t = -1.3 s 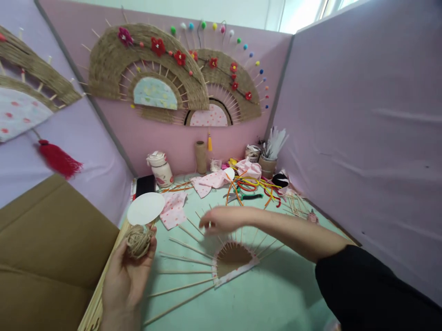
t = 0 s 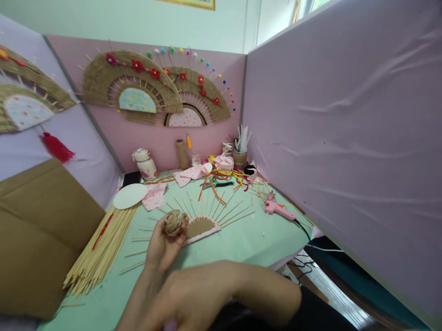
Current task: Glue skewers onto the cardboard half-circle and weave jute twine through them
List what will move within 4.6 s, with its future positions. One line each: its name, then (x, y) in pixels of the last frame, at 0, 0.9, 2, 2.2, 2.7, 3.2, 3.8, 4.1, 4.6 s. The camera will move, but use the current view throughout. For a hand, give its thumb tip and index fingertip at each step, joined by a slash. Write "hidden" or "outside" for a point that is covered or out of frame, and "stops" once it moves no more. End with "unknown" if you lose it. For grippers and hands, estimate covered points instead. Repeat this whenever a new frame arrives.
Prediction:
ball of jute twine: (174, 222) (176, 208) (177, 214) (173, 214) (184, 215) (186, 220) (182, 214) (175, 211) (170, 216)
left hand: (171, 217)/(176, 213) (172, 206)/(175, 201) (179, 210)/(177, 206) (179, 209)/(175, 207) (181, 212)/(182, 206) (184, 211)/(188, 211) (175, 212)/(186, 207) (169, 209)/(171, 206) (165, 207)/(167, 209)

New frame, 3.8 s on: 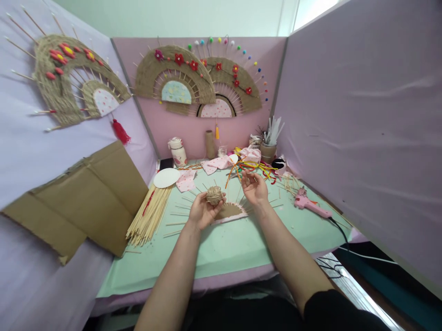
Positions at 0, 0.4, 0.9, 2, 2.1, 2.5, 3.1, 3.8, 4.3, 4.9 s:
ball of jute twine: (214, 195) (207, 193) (203, 196) (198, 196) (198, 196) (186, 201) (197, 236) (192, 235) stops
left hand: (209, 192)/(218, 189) (202, 190)/(204, 187) (200, 187)/(201, 189) (191, 188)/(201, 188) (191, 188)/(200, 188) (180, 192)/(191, 192) (208, 238)/(201, 220) (231, 244)/(235, 242) (235, 246)/(234, 243) (218, 237)/(219, 237)
right hand: (252, 173)/(254, 175) (263, 173)/(264, 174) (263, 172)/(265, 175) (236, 181)/(236, 180) (229, 186)/(229, 185) (229, 199)/(229, 199) (246, 217)/(246, 216) (247, 229)/(246, 227) (235, 243)/(234, 246) (232, 250)/(232, 247)

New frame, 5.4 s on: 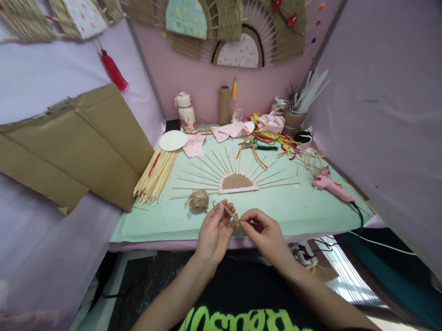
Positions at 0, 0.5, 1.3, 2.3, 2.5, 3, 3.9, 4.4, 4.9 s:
left hand: (223, 203)/(224, 202) (221, 203)/(222, 201) (239, 214)/(230, 200) (240, 218)/(241, 226) (243, 222)/(241, 235) (231, 213)/(228, 202) (229, 219)/(231, 215) (234, 212)/(234, 210) (237, 213)/(236, 213)
right hand: (240, 220)/(241, 222) (239, 223)/(241, 225) (233, 205)/(232, 215) (245, 199)/(245, 203) (244, 199)/(247, 204) (240, 205)/(245, 212) (236, 209)/(238, 215) (233, 218)/(238, 226) (238, 207)/(238, 211)

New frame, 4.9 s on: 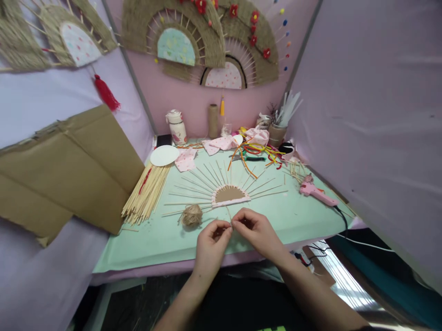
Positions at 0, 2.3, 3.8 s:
left hand: (231, 227)/(230, 228) (216, 219)/(215, 220) (227, 234)/(224, 227)

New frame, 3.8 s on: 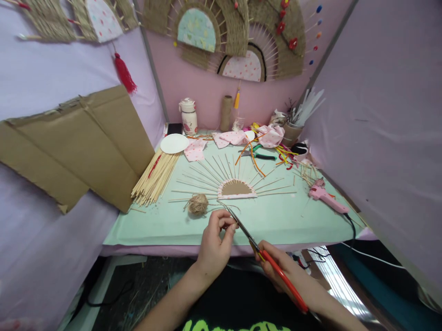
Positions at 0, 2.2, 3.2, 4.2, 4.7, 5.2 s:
ball of jute twine: (198, 205) (198, 205) (198, 205) (198, 206) (205, 210) (208, 205)
red-handled scissors: (262, 253) (291, 233) (330, 207) (299, 174) (288, 162) (288, 162)
left hand: (233, 225)/(230, 217) (233, 209)/(239, 213) (262, 232)/(268, 231) (199, 211)/(191, 200) (205, 217)/(201, 202) (207, 210)/(209, 208)
right hand: (256, 258)/(265, 266) (279, 238)/(284, 244) (311, 211)/(319, 214) unknown

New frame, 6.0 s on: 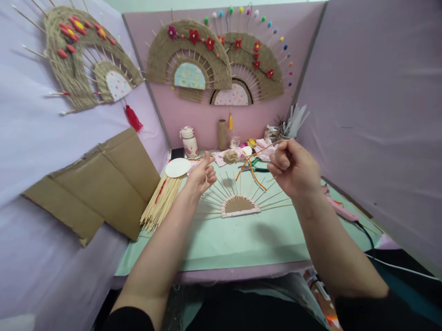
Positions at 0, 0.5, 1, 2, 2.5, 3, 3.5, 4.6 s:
ball of jute twine: (231, 156) (237, 168) stops
left hand: (208, 148)/(215, 158) (220, 168)/(228, 175) (225, 174)/(229, 179) (230, 178)/(228, 179) (231, 180)/(229, 180) (240, 185)/(238, 184) (240, 183)/(240, 182) (244, 192)/(242, 188)
right hand: (286, 134)/(281, 150) (233, 185)/(235, 191) (230, 188)/(234, 194) (247, 181)/(243, 186) (247, 183)/(242, 189) (248, 185)/(246, 188) (251, 183)/(251, 185) (256, 180)/(257, 181)

